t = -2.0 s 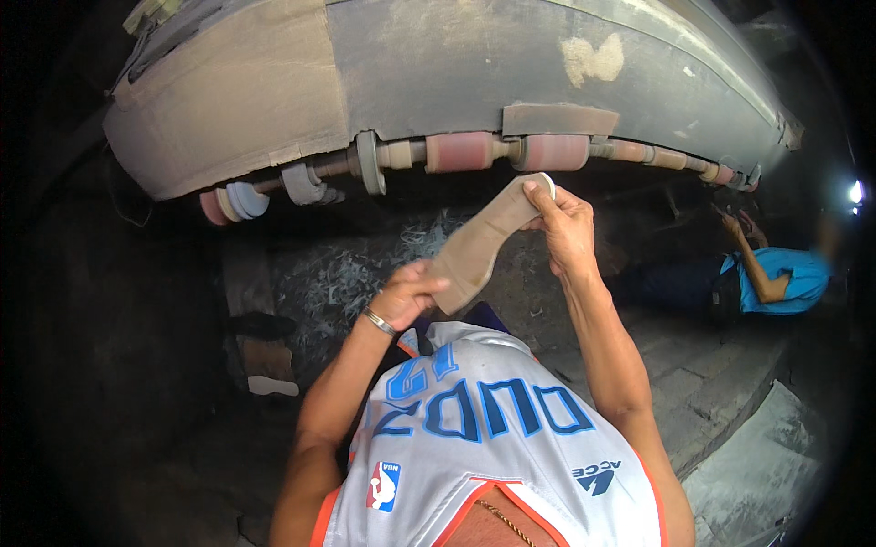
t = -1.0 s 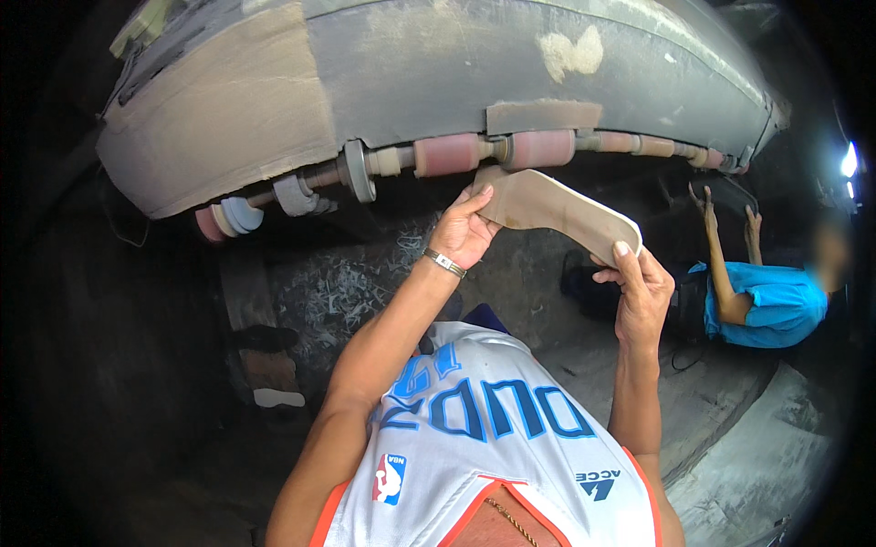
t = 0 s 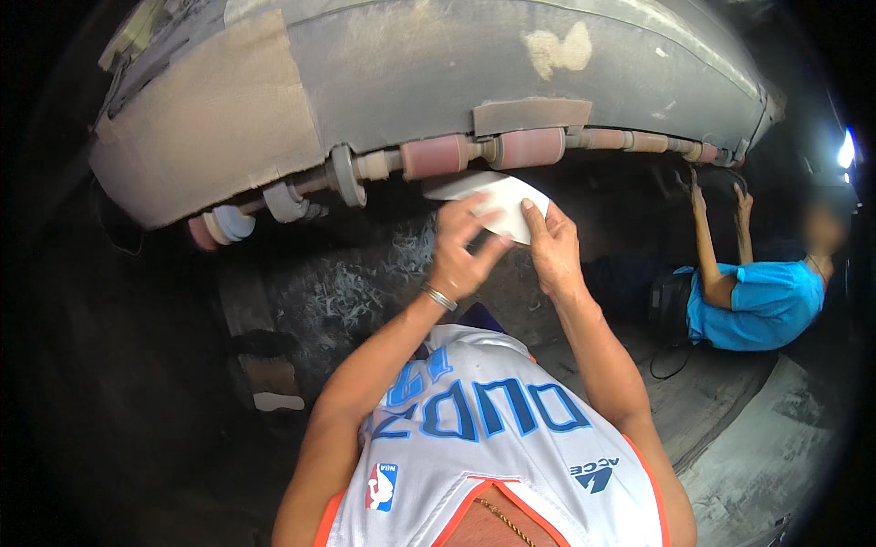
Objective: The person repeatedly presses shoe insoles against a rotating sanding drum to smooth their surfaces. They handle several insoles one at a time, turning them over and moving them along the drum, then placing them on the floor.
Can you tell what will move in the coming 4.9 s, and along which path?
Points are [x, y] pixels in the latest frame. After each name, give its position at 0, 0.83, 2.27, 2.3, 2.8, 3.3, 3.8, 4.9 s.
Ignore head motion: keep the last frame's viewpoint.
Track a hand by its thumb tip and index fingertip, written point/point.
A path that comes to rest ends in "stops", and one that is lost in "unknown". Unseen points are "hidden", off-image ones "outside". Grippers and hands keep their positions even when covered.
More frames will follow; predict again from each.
tan and white shoe insole: [498, 200] [521, 200] [519, 250] [519, 249] [509, 251] [474, 213] [480, 188] [559, 215]
left hand: [495, 233]/[485, 206] [444, 182]/[450, 178] [515, 280]/[508, 248] [516, 289]/[513, 259] [486, 301]/[496, 284] [420, 225]/[430, 211] [411, 168]/[416, 159] [487, 183]/[494, 174]
right hand: [525, 200]/[512, 195] [559, 204]/[545, 200] [492, 184]/[492, 193] [492, 181]/[493, 192] [512, 180]/[507, 189] [516, 184]/[506, 188] [520, 190]/[514, 200] [628, 234]/[615, 230]

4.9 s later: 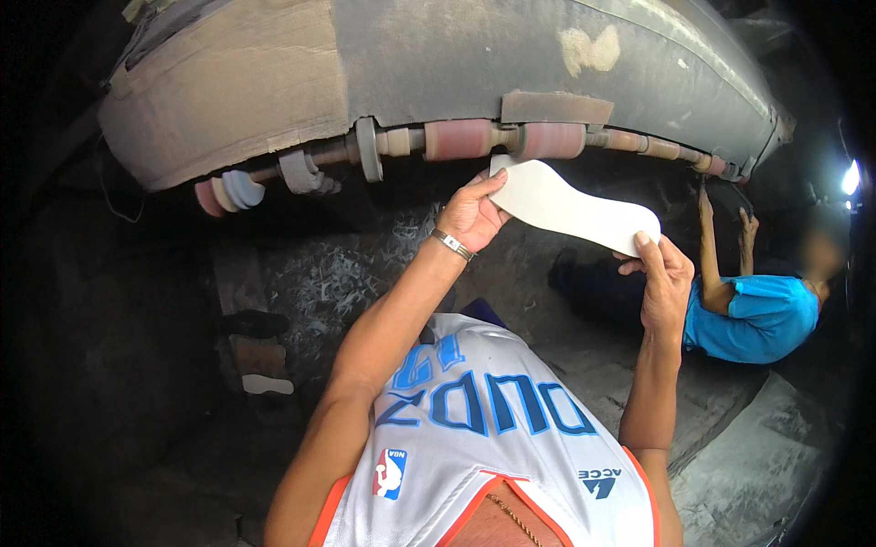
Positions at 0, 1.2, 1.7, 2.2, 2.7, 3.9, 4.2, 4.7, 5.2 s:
tan and white shoe insole: [572, 211] [508, 238] [510, 233] [505, 208] [511, 188] [554, 203] [580, 244] [536, 255] [517, 240]
left hand: [502, 173]/[509, 166] [540, 276]/[497, 226] [522, 291]/[485, 228] [474, 261]/[473, 199] [472, 211]/[480, 169] [489, 168]/[496, 161] [527, 189]/[531, 171] [533, 222]/[528, 204] [489, 279]/[496, 262]
right hand: [640, 235]/[626, 230] [511, 172]/[510, 180] [533, 174]/[527, 184] [545, 198]/[537, 209] [551, 211]/[543, 214] [594, 226]/[583, 218] [615, 305]/[611, 290] [529, 187]/[525, 186] [531, 174]/[526, 183]

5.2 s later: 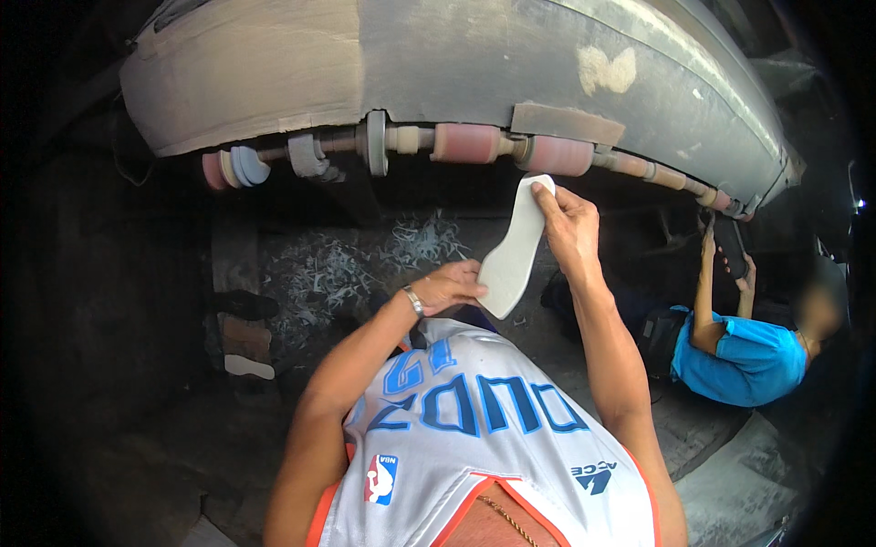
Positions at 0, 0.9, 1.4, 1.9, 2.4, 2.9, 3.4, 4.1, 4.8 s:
tan and white shoe insole: [516, 250] [568, 228] [494, 238] [307, 346] [256, 366] [249, 362] stops
tan shoe insole with white edge: [246, 336] [246, 336] [246, 336] [246, 336] [246, 336] [246, 336] [236, 314] [478, 230] [565, 213]
left hand: [483, 286]/[492, 271] [509, 180]/[518, 174] [486, 210]/[492, 216] [304, 327]/[313, 329] [257, 360]/[259, 373] [260, 324]/[253, 336] [269, 310]/[257, 319] [472, 247]/[482, 252] [553, 212]/[548, 213]
right hand: [537, 186]/[531, 195] [626, 266]/[616, 262] [543, 283]/[542, 284] [459, 273]/[454, 264] [430, 261]/[422, 257] [403, 253]/[403, 253] [382, 279]/[384, 272] [502, 194]/[476, 188] [610, 181]/[546, 149]

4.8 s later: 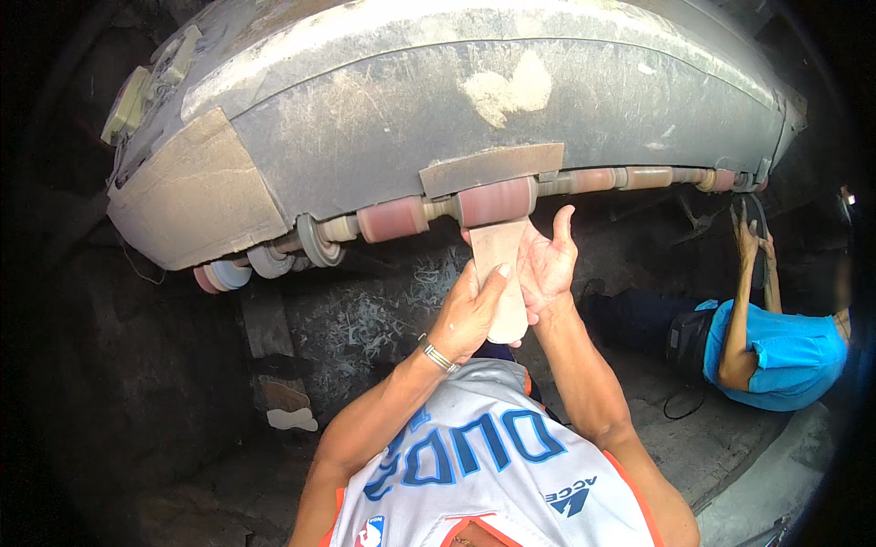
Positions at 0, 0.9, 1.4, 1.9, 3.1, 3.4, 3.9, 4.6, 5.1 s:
tan shoe insole with white edge: [501, 273] [491, 291] [490, 275] [488, 292] [468, 283] [449, 249] [484, 257] [521, 280] [518, 278]
left hand: [505, 265]/[509, 262] [492, 287]/[502, 285] [488, 258]/[495, 254] [489, 284]/[496, 282] [428, 287]/[432, 280] [409, 249]/[412, 246] [432, 237]/[436, 232] [462, 245]/[474, 232] [459, 239]/[469, 227]
right hand: [574, 207]/[494, 193] [568, 220]/[481, 212] [560, 199]/[472, 195] [561, 217]/[475, 209] [527, 258]/[518, 251] [485, 242]/[481, 236] [530, 262]/[525, 250] [577, 304]/[571, 286] [575, 302]/[568, 282]

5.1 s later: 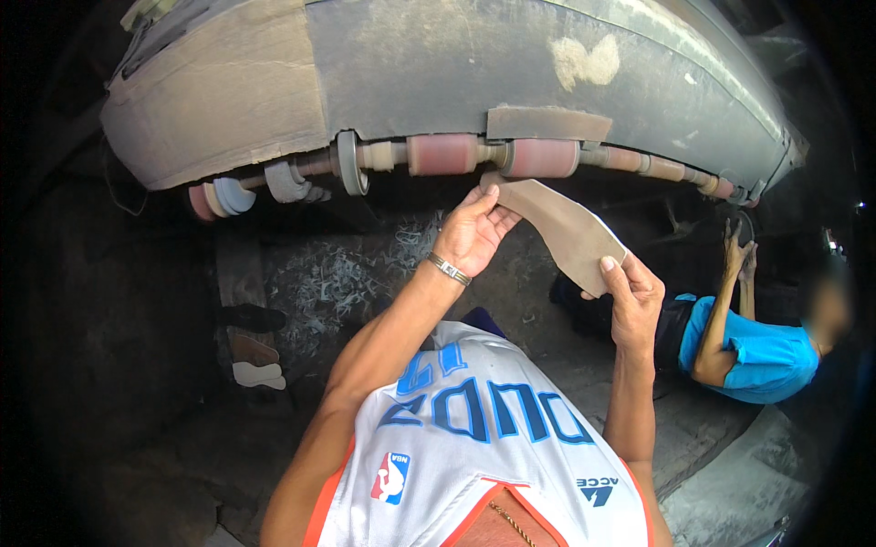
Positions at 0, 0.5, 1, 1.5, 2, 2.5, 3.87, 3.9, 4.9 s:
tan shoe insole with white edge: [564, 227] [541, 215] [569, 233] [549, 216] [567, 230] [547, 267] [495, 253] [494, 253] [487, 220]
left hand: [493, 187]/[501, 179] [474, 177]/[479, 170] [499, 191]/[507, 182] [478, 182]/[482, 175] [500, 186]/[507, 179] [518, 200]/[532, 192] [519, 255]/[485, 202] [521, 257]/[485, 205] [485, 247]/[481, 192]
right hand: [606, 260]/[598, 242] [581, 237]/[574, 219] [615, 264]/[609, 243] [591, 238]/[583, 220] [615, 264]/[607, 243] [548, 339]/[548, 314] [511, 192]/[503, 196] [507, 188]/[500, 195] [508, 191]/[502, 186]

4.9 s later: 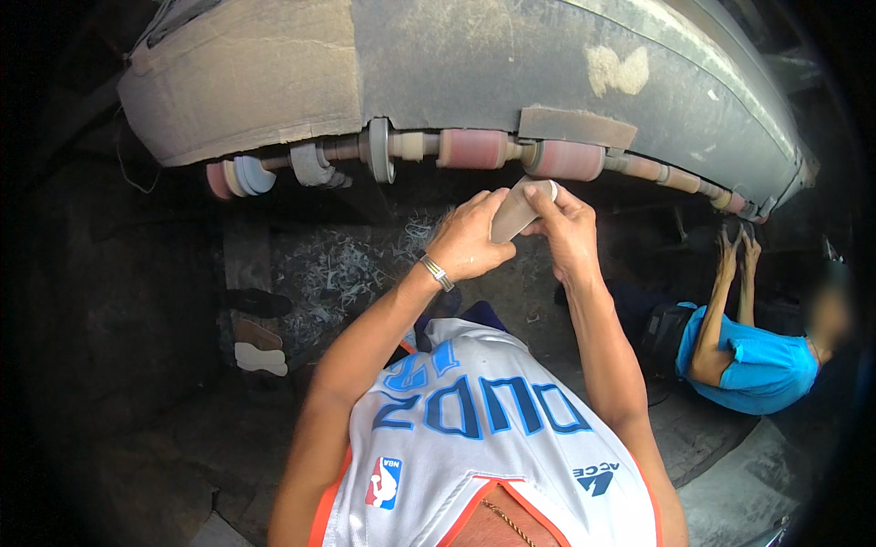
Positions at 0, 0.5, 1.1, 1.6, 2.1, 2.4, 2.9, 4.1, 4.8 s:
tan shoe insole with white edge: [508, 217] [498, 191] [484, 186] [515, 185] [530, 197] [512, 183] [534, 195] [562, 201] [592, 250]
left hand: [504, 244]/[502, 189] [484, 209]/[497, 167] [477, 180]/[489, 178] [494, 171]/[501, 164] [505, 181]/[522, 177] [489, 167]/[500, 161] [511, 175]/[527, 175] [506, 176]/[512, 166] [540, 207]/[549, 193]
right hand: [531, 189]/[525, 185] [533, 192]/[528, 186] [528, 184]/[519, 186] [537, 197]/[535, 185] [548, 216]/[550, 199] [531, 193]/[527, 182] [551, 217]/[553, 197] [616, 220]/[611, 199] [648, 298]/[648, 272]

